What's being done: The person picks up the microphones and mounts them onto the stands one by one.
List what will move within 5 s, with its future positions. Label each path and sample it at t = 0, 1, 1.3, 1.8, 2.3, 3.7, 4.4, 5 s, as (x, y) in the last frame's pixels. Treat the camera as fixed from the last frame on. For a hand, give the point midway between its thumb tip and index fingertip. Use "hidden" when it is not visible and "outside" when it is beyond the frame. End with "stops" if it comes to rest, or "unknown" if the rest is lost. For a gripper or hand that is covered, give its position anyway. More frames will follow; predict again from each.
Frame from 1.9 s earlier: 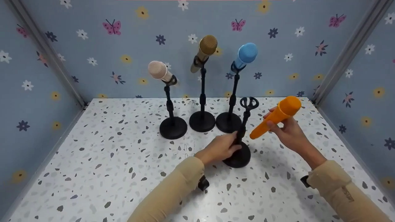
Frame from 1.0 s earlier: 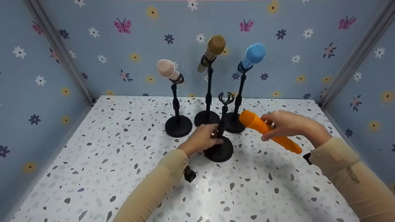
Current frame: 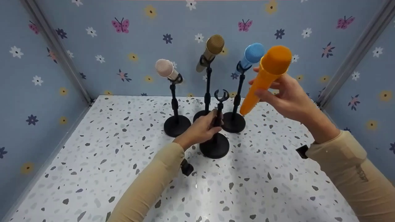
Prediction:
orange microphone: (265, 77) (244, 66) (239, 69) (235, 71) (233, 76) (235, 101) (233, 101) (231, 100)
right hand: (248, 80) (227, 72) (223, 75) (219, 81) (216, 82) (219, 96) (218, 94) (216, 94)

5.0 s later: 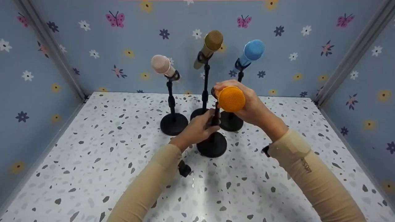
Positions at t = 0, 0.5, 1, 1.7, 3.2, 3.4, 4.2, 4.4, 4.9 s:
right hand: (214, 92) (214, 92) (213, 92) (213, 91) (210, 91) (211, 91) (225, 114) (222, 126) (216, 143)

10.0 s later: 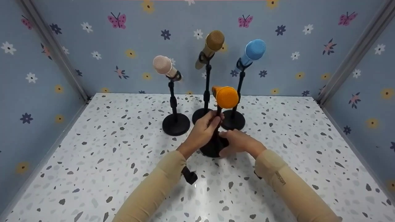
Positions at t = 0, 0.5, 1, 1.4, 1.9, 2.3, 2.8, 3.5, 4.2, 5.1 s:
orange microphone: (225, 97) (226, 91) (228, 86) (229, 83) (229, 80) stops
left hand: (218, 115) (218, 111) (219, 107) (219, 105) (219, 102) stops
right hand: (214, 142) (214, 141) (215, 141) (215, 142) (215, 142) (214, 142) (214, 142) (215, 141) (214, 140) (211, 118)

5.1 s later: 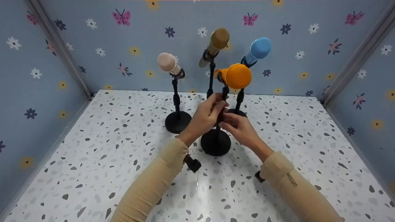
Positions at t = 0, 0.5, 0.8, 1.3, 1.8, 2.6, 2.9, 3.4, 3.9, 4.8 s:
left hand: (222, 99) (222, 99) (222, 99) (223, 101) (223, 104) (224, 106) (223, 107) (224, 107) (224, 106) (213, 114)
right hand: (214, 116) (213, 117) (213, 118) (214, 117) (213, 120) (213, 119) (212, 120) (212, 119) (211, 118) (216, 126)

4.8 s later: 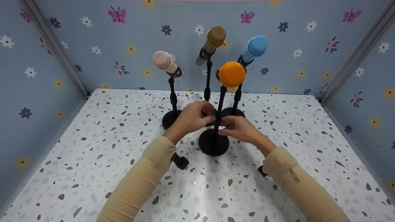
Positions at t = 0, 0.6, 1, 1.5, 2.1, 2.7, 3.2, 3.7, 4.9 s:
orange microphone: (231, 74) (232, 75) (232, 74) (232, 75) (243, 76) (279, 72) (299, 67) (302, 62) (302, 62)
black microphone stand: (218, 118) (218, 118) (218, 118) (218, 117) (227, 118) (257, 117) (270, 112) (272, 109) (273, 108)
left hand: (210, 112) (202, 140) (202, 141) (203, 141) (210, 138) (233, 136) (245, 133) (248, 133) (249, 129)
right hand: (213, 125) (216, 144) (216, 144) (216, 145) (224, 145) (247, 144) (259, 138) (262, 134) (261, 128)

